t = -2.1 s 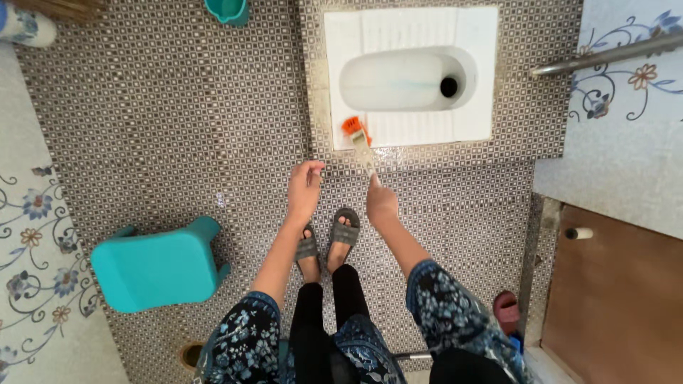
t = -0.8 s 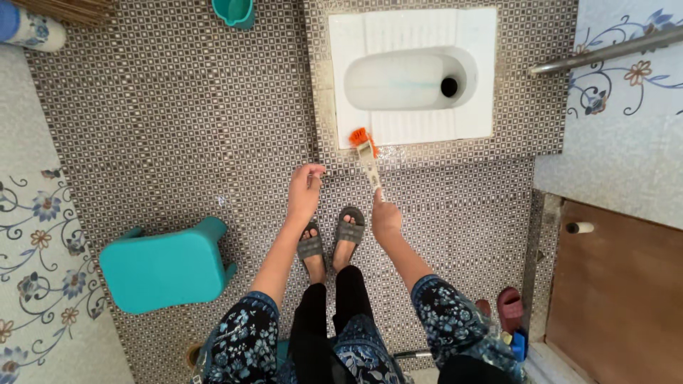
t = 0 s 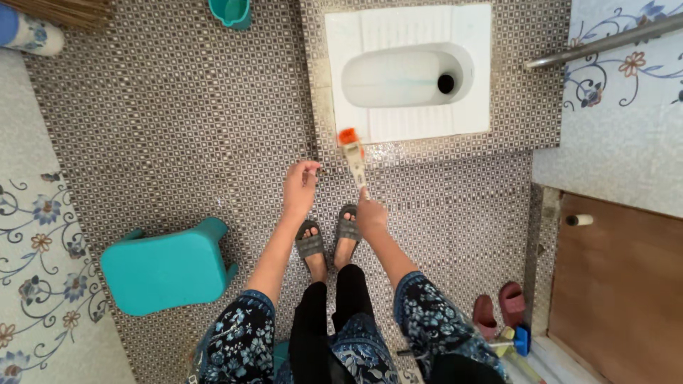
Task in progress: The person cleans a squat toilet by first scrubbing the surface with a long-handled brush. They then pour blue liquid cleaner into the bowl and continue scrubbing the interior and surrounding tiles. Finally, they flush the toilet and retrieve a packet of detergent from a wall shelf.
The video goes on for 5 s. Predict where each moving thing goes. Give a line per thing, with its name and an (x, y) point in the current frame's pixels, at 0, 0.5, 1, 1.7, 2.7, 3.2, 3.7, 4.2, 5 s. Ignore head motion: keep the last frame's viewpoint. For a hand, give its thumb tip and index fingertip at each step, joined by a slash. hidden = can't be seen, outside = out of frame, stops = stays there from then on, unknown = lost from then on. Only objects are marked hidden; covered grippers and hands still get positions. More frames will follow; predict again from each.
toilet brush with orange bristles: (355, 160) (368, 157) (368, 151) (366, 144) (349, 115) (350, 131) (384, 137) (381, 148) (375, 126)
left hand: (314, 175)/(316, 166) (316, 173)/(319, 166) (315, 171)/(318, 165) (322, 171)/(325, 163) (323, 167)/(325, 159) (321, 166)/(323, 160) (326, 175)/(330, 166) (330, 177)/(334, 169) (335, 169)/(338, 164)
right hand: (360, 208)/(366, 188) (383, 203)/(382, 181) (390, 199)/(385, 179) (373, 189)/(381, 170) (362, 165)/(371, 142) (368, 183)/(374, 157) (395, 181)/(402, 163) (401, 197)/(398, 177) (393, 171)/(393, 157)

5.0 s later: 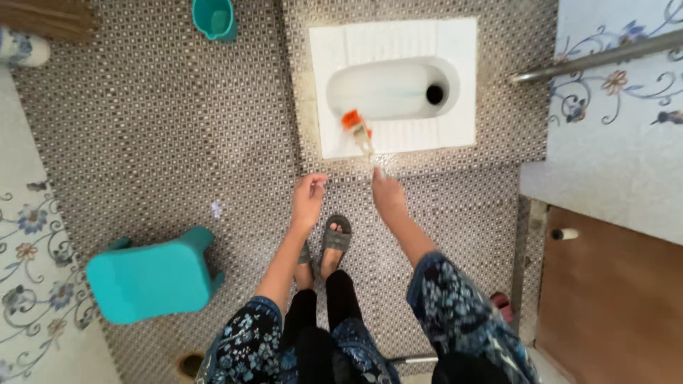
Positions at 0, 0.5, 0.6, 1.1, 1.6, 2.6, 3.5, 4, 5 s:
toilet brush with orange bristles: (363, 139) (371, 171) (367, 154) (375, 174) (370, 167) (369, 171) (374, 155) (364, 112) outside
left hand: (319, 183)/(322, 178) (316, 191)/(319, 180) (319, 186)/(322, 180) (320, 188)/(323, 182) (322, 189)/(326, 184) (320, 197)/(325, 191) (322, 192)/(326, 186) (311, 140)/(315, 136) (274, 17)/(281, 17)
right hand: (381, 184)/(381, 170) (394, 217)/(392, 199) (390, 203)/(386, 184) (402, 223)/(397, 202) (395, 219)/(392, 201) (388, 219)/(386, 201) (388, 203)/(389, 190) (397, 129)/(400, 123) outside

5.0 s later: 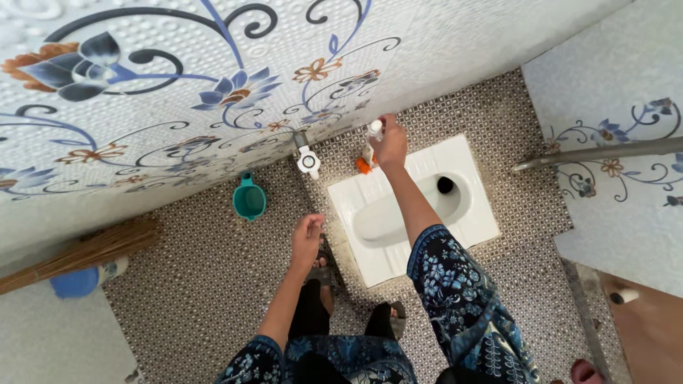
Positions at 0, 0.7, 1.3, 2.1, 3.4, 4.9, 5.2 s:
toilet brush with orange bristles: (369, 150) (370, 132) (346, 139) (331, 151) (331, 151) hidden hidden
left hand: (319, 224)/(324, 220) (314, 218)/(318, 216) (309, 220)/(314, 217) (322, 241)/(321, 226) outside unknown
right hand: (370, 139)/(380, 122) (373, 118)/(396, 96) (341, 130)/(344, 113) (384, 201)/(395, 187) outside unknown

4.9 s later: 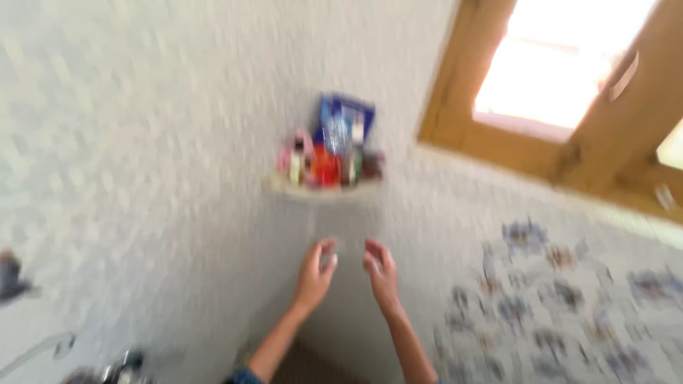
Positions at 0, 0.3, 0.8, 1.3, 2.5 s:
blue Surf Excel detergent packet: (345, 124) (345, 124) (336, 172) (351, 156) (281, 242)
left hand: (338, 260)/(336, 243) (339, 216)/(334, 202) (326, 207)/(318, 193) (339, 242)/(331, 219) (275, 275)/(254, 249)
right hand: (367, 260)/(370, 246) (377, 205)/(377, 194) (337, 186)/(338, 189) (348, 160)/(348, 155) (303, 225)/(297, 216)

